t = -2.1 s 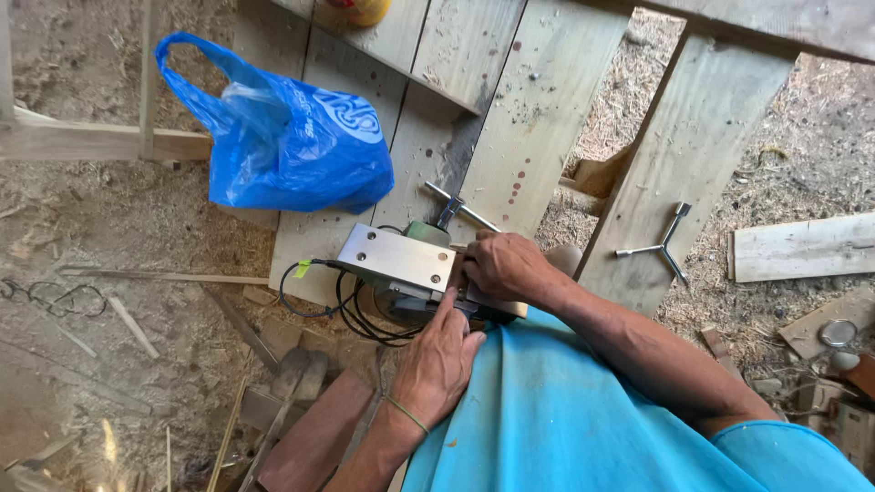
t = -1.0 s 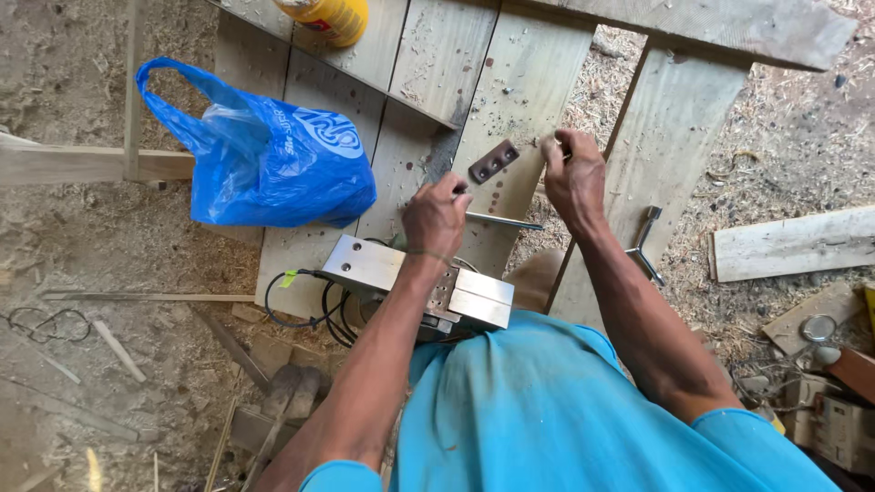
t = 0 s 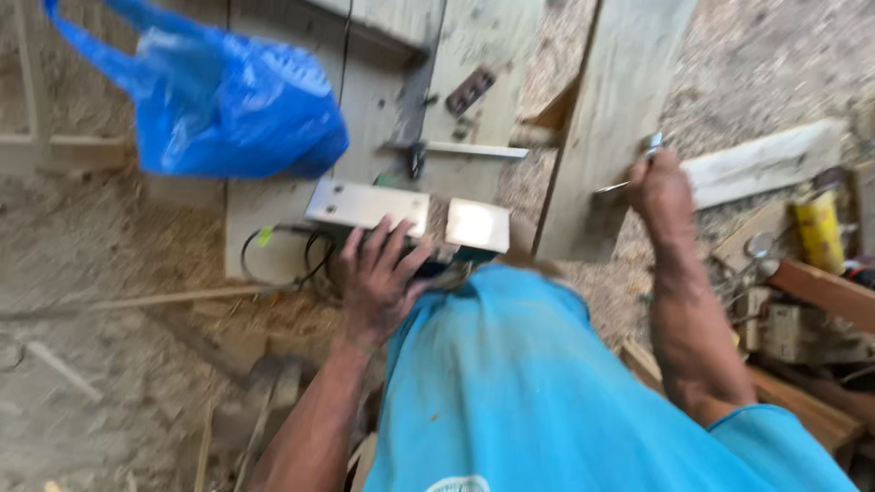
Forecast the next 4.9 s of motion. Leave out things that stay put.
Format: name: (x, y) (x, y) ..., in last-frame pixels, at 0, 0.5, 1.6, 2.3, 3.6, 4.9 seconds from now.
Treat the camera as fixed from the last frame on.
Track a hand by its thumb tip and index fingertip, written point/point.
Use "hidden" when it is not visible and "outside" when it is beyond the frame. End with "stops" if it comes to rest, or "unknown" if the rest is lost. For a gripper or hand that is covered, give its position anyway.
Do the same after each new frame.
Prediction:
green electric planer with silver base: (410, 223) (409, 216) (417, 212) (422, 213) (420, 213) (427, 234)
Y-shaped socket wrench: (640, 178) (548, 222) (480, 162) (477, 165) (464, 180) hidden
left hand: (426, 294)/(424, 250) (429, 285)/(420, 249) (422, 270)/(424, 238) (419, 264)/(427, 237) (418, 265)/(433, 242) (470, 215)/(490, 220)
right hand: (620, 168)/(636, 173) (548, 218)/(544, 220) (475, 149)/(472, 167) (470, 153)/(470, 168) (460, 181)/(461, 194) (469, 206)/(482, 193)

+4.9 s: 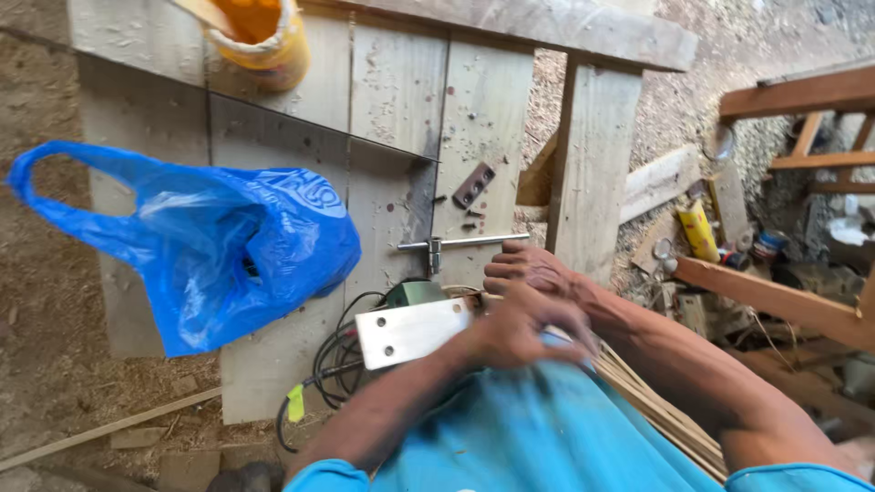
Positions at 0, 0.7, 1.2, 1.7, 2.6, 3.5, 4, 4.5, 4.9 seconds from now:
green electric planer with silver base: (437, 331) (454, 356) (435, 337) (428, 328) (433, 324) (453, 344) (462, 334) (415, 312) (412, 292)
Y-shaped socket wrench: hidden (494, 254) (499, 275) (504, 302) (491, 308) (496, 300) (491, 258) (486, 246) (483, 237)
left hand: (588, 364)/(579, 350) (562, 369)/(537, 330) (479, 357)/(455, 327) (491, 314)/(486, 303) (481, 307)/(469, 301) (501, 317)/(487, 304) (514, 312)/(499, 306) (502, 289)/(488, 285) (488, 260)/(473, 268)
right hand: (495, 307)/(503, 291) (479, 267)/(504, 273) (463, 318)/(455, 303) (527, 342)/(521, 331) (518, 339)/(507, 335) (462, 295)/(449, 290) (508, 231)/(495, 229) (539, 339)/(535, 337) (512, 211)/(510, 208)

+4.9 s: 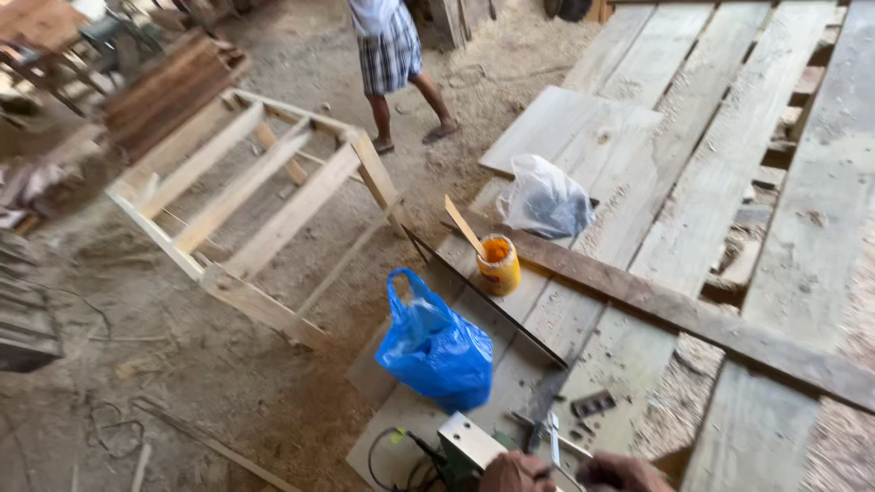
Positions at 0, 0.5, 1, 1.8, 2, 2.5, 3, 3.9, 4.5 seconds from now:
green electric planer with silver base: (476, 451) (478, 443) (485, 473) (500, 465) (505, 470) (509, 481) (506, 486) (500, 482) (503, 472)
Y-shaped socket wrench: (555, 462) (567, 458) outside (561, 475) (560, 477) (556, 472) (544, 452) (553, 469) (552, 465)
left hand: (545, 474)/(533, 479) (548, 487)/(545, 479) outside (558, 490)/(547, 480) (558, 490)/(551, 479) outside/(545, 487) (546, 485)/(540, 466) (542, 490)/(539, 478) (543, 491)/(538, 479)
right hand: (589, 456)/(590, 455) (572, 428)/(570, 433) (580, 491)/outside outside outside/(578, 491) (522, 440)/(518, 424) (549, 459)/(547, 450) (569, 440)/(563, 452) (566, 468)/(562, 466)

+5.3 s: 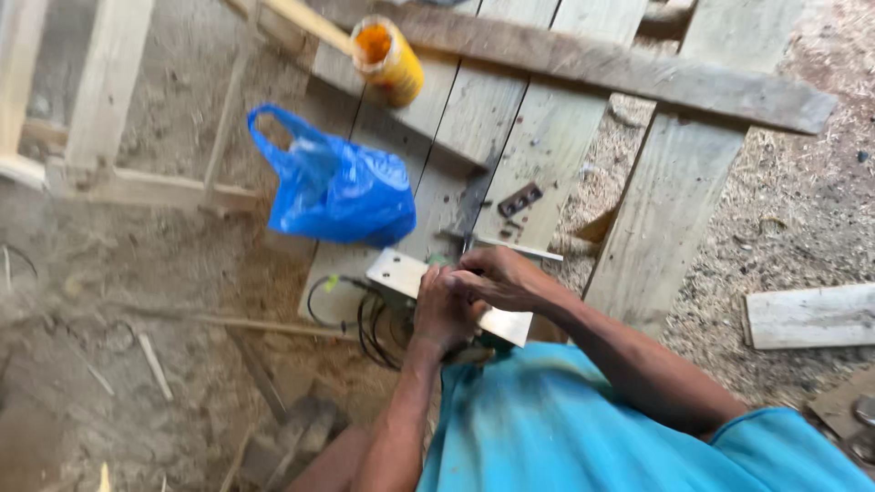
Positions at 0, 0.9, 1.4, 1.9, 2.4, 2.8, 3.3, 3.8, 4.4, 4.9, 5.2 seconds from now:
green electric planer with silver base: (447, 301) (443, 305) (429, 308) (431, 310) (425, 308) (425, 306) (425, 300) (420, 301) (424, 307) (413, 299) (421, 302)
Y-shaped socket wrench: hidden (467, 290) (475, 304) (470, 294) (489, 302) (481, 301) (475, 280) (484, 298) (470, 299) (472, 283) (468, 290)
left hand: (487, 306)/(478, 300) (472, 314)/(472, 284) (459, 315)/(463, 301) (459, 315)/(461, 305) (462, 307)/(463, 301) (461, 309)/(463, 297) (458, 309)/(461, 297) (458, 308)/(460, 296) (456, 310)/(462, 302) (461, 308)/(460, 295) (462, 304)/(462, 297)
right hand: (457, 286)/(461, 289) (479, 292)/(456, 298) (483, 324)/(458, 308) (457, 304)/(449, 295) (471, 300)/(497, 305) (477, 310)/(455, 305) (464, 295)/(463, 287) (468, 288)/(476, 299) (471, 307)/(452, 300) (438, 332)/(438, 323) (473, 281)/(472, 277)

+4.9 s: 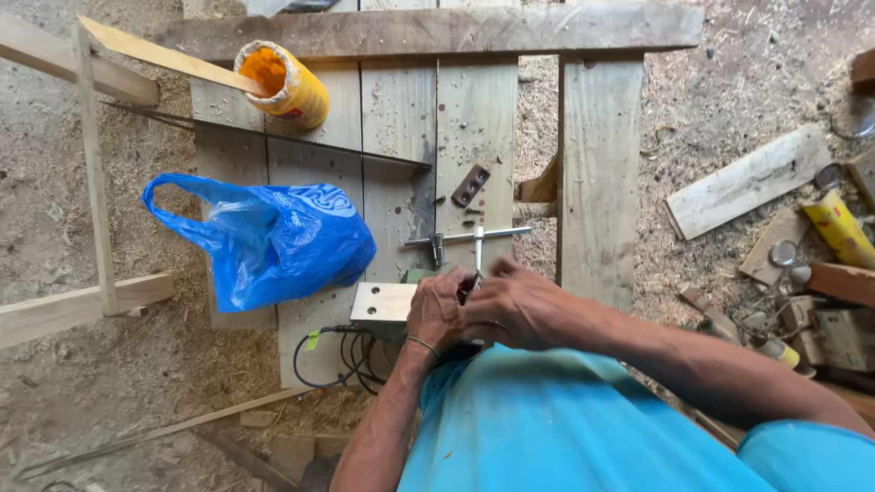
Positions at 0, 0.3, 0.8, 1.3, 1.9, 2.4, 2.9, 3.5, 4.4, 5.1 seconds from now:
green electric planer with silver base: (424, 309) (436, 308) (440, 313) (439, 306) (435, 314) stops
Y-shaped socket wrench: (477, 271) (468, 278) (484, 260) (561, 229) (606, 249) stops
small dark bolt: (473, 212) (473, 212) (473, 212) (473, 212) (473, 212) hidden hidden (511, 225) (481, 222) (478, 215)
left hand: (476, 299)/(469, 287) (479, 295)/(475, 288) (478, 291)/(471, 281) (473, 306)/(474, 294) (486, 298)/(468, 281) (481, 296)/(460, 298) (475, 295)/(454, 301) (462, 302)/(458, 293) (462, 298)/(459, 288) (474, 293)/(462, 281)
right hand: (475, 332)/(468, 324) (481, 268)/(474, 265) (479, 301)/(463, 291) (597, 223)/(591, 216) (633, 259)/(640, 249) (474, 230)/(473, 209) (470, 227)/(476, 214) (512, 230)/(513, 218) (490, 226)/(485, 218) (485, 220)/(480, 214)

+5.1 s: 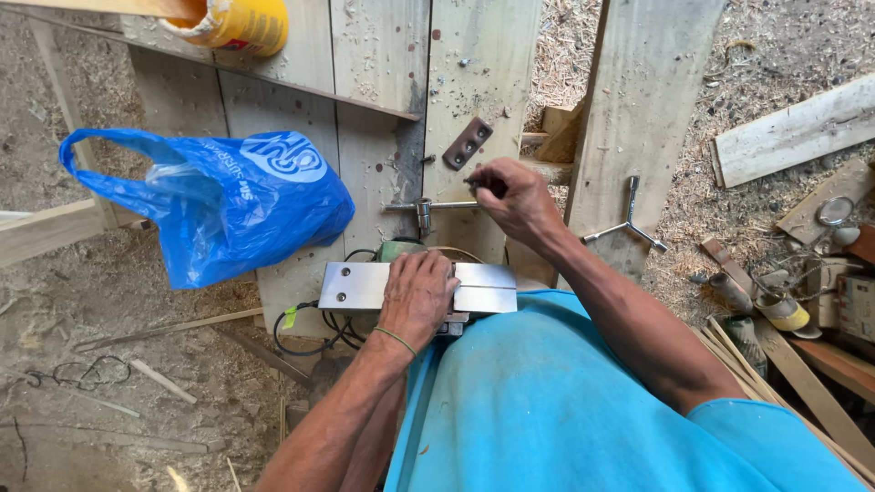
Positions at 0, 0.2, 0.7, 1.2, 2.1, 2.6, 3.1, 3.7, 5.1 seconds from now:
Y-shaped socket wrench: (629, 224) (629, 224) (629, 224) (629, 224) (629, 224) (629, 224) (629, 224) (629, 224) (636, 203)
small dark bolt: (473, 182) (475, 180) (481, 176) (489, 181) (463, 211) (457, 212) (463, 184) hidden hidden
small dark bolt: hidden hidden hidden (463, 174) (435, 219) (438, 215) (417, 205) hidden hidden
left hand: (457, 282)/(445, 265) (458, 271)/(442, 273) (433, 210)/(429, 199) (459, 173)/(458, 170) (446, 223)/(424, 204) (444, 218)/(428, 203) (422, 205)/(420, 192) (388, 174)/(390, 166) (437, 361)/(417, 346)
right hand: (481, 188)/(476, 180) (472, 188)/(473, 178) (490, 181)/(479, 169) (494, 193)/(496, 158) (469, 217)/(467, 185) (462, 221)/(458, 196) (468, 195)/(464, 181) (427, 165)/(424, 153) (635, 194)/(647, 203)

